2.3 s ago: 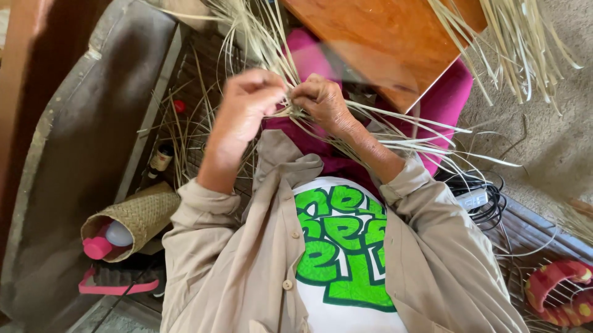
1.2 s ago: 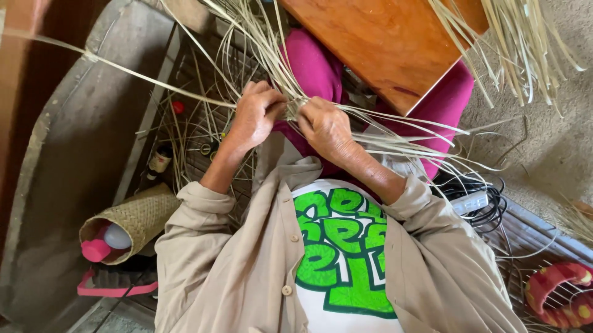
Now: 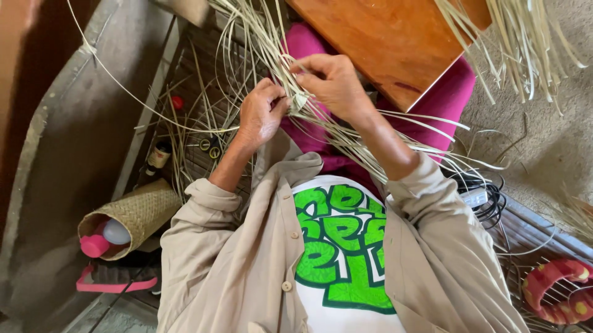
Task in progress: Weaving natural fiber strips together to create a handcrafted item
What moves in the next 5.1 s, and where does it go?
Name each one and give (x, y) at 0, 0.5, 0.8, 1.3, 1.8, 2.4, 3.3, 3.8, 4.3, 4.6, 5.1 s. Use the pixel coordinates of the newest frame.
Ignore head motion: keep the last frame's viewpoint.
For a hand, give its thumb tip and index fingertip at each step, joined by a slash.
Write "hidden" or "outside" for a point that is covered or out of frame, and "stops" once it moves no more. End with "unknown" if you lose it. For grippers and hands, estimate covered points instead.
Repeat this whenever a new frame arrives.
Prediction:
left hand: (290, 100)/(286, 102) (293, 93)/(292, 97) (293, 95)/(285, 92) (295, 95)/(292, 96) (296, 95)/(293, 98) (295, 103)/(285, 104) (298, 83)/(294, 82) (283, 90)/(274, 104) (286, 101)/(284, 100) (282, 102)/(281, 103) (291, 101)/(288, 100)
right hand: (298, 78)/(288, 70) (289, 108)/(291, 105) (287, 91)/(294, 83) (312, 107)/(311, 110) (302, 111)/(301, 108) (312, 89)/(302, 77) (320, 123)/(316, 99) (318, 122)/(315, 97) (306, 113)/(301, 116) (302, 122)/(292, 118) (279, 124)/(296, 121)

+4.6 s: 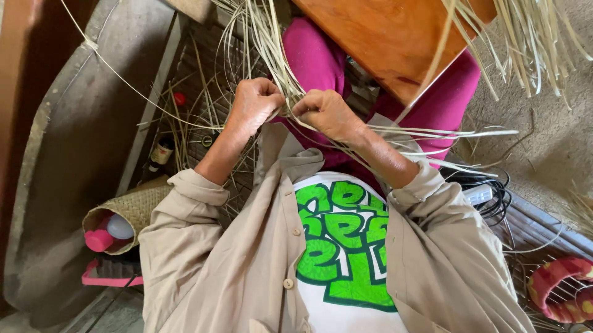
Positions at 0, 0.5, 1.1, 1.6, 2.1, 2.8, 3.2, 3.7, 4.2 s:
woven piece with long loose fiber strips: (291, 105) (294, 102) (296, 101) (299, 99) (295, 102) (304, 101) stops
single long pale fiber strip: hidden hidden hidden hidden hidden (466, 42) (460, 49) (370, 50) (347, 49)
left hand: (282, 98)/(281, 99) (291, 97)/(288, 96) (293, 94)/(290, 100) (295, 100)/(293, 100) (289, 101)/(288, 99) (290, 92)/(283, 103) (270, 79)/(270, 81) (357, 116)/(356, 116) (364, 106)/(361, 114)
right hand: (302, 118)/(292, 114) (279, 120)/(296, 117) (290, 111)/(298, 114) (307, 105)/(304, 109) (385, 136)/(390, 139) (482, 101)/(477, 95) (478, 105)/(481, 102) (407, 126)/(408, 122) (362, 130)/(361, 126)

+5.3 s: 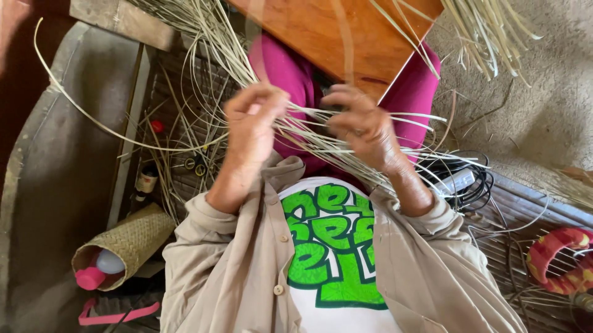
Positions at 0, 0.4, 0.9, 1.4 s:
single long pale fiber strip: (347, 46) (380, 48) (353, 46) (330, 81)
left hand: (289, 97)/(285, 95) (283, 101)/(286, 98) (313, 110)/(313, 110) (221, 29)/(229, 40)
right hand: (329, 122)/(327, 123) (332, 111)/(332, 109) (323, 120)/(320, 121) (420, 133)/(426, 124)

